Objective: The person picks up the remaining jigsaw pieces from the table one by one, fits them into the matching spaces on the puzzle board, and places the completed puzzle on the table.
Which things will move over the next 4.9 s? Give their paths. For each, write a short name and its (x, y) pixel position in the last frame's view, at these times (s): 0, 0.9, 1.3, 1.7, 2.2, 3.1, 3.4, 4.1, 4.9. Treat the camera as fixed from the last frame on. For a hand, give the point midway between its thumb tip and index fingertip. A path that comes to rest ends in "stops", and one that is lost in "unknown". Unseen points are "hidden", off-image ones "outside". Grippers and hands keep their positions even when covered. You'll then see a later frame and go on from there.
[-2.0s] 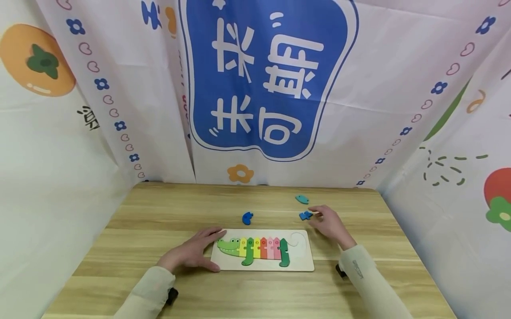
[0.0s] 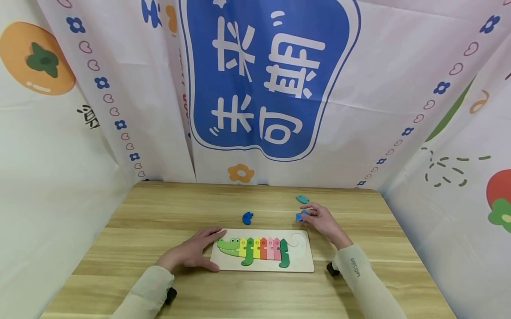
medium blue jigsaw piece: (302, 215) (304, 213) (304, 215) (303, 217) (303, 216) (301, 224) (298, 238) (293, 251) (292, 252)
right hand: (295, 211) (295, 212) (295, 210) (294, 211) (295, 211) (294, 219) (290, 233) (283, 246) (283, 248)

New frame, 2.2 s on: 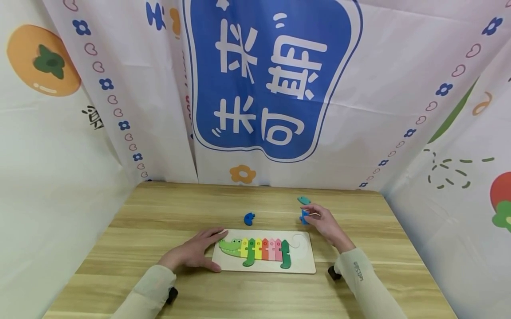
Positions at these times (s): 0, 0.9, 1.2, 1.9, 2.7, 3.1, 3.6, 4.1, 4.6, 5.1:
medium blue jigsaw piece: (305, 217) (302, 225) (300, 239) (294, 252) stops
right hand: (296, 212) (296, 220) (291, 234) (284, 247) (284, 249) (284, 249) (283, 248) (283, 248) (283, 247) (297, 208)

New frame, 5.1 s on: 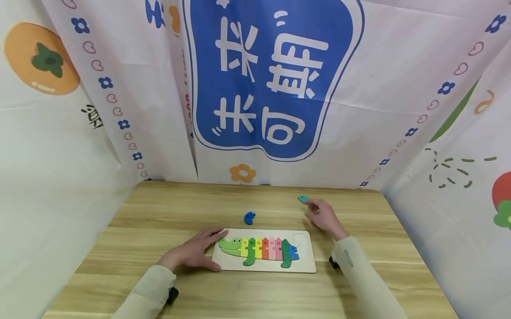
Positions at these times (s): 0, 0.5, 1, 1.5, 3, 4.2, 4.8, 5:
teal jigsaw piece: (303, 199) (304, 201) (301, 206) (302, 205) (297, 211) (293, 219) (300, 244) (302, 247)
right hand: (298, 208) (292, 201) (291, 206) (297, 201) (291, 208) (286, 217) (293, 243) (295, 245)

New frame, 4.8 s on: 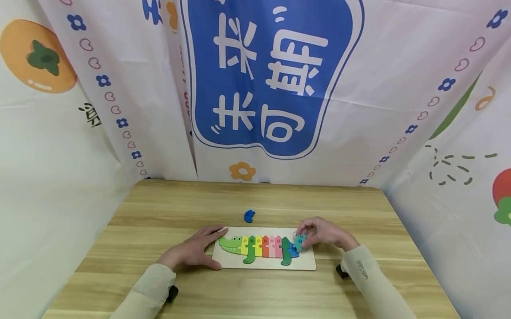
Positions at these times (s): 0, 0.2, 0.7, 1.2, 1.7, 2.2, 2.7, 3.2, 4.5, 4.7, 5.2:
teal jigsaw piece: (299, 242) (304, 246) (304, 249) stops
dark blue curved tail piece: (249, 216) (249, 216) (249, 216) (249, 216) (249, 216) (249, 216) (249, 216) (249, 216) (253, 216) (260, 215) (277, 210)
wooden crocodile puzzle board: (263, 248) (263, 248) (263, 248) (263, 248) (263, 248) (263, 248) (263, 248) (260, 250) hidden hidden (251, 250)
right hand: (293, 241) (295, 243) (295, 246) (294, 247) (292, 240) (283, 227) (281, 223) (247, 213) (243, 217) (250, 217) (268, 212)

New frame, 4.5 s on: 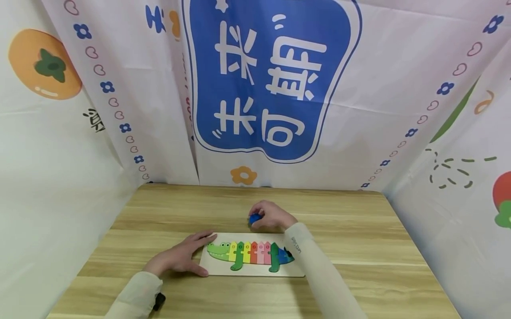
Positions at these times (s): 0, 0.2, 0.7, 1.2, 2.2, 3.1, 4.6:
dark blue curved tail piece: (254, 219) (261, 218) (278, 213) (291, 213) (302, 217) (297, 223) (300, 241)
wooden crocodile puzzle board: hidden hidden (252, 254) (259, 254) hidden (263, 255) (263, 255)
right hand: (244, 220) (251, 220) (268, 215) (282, 212) (292, 214) (291, 220) (294, 239)

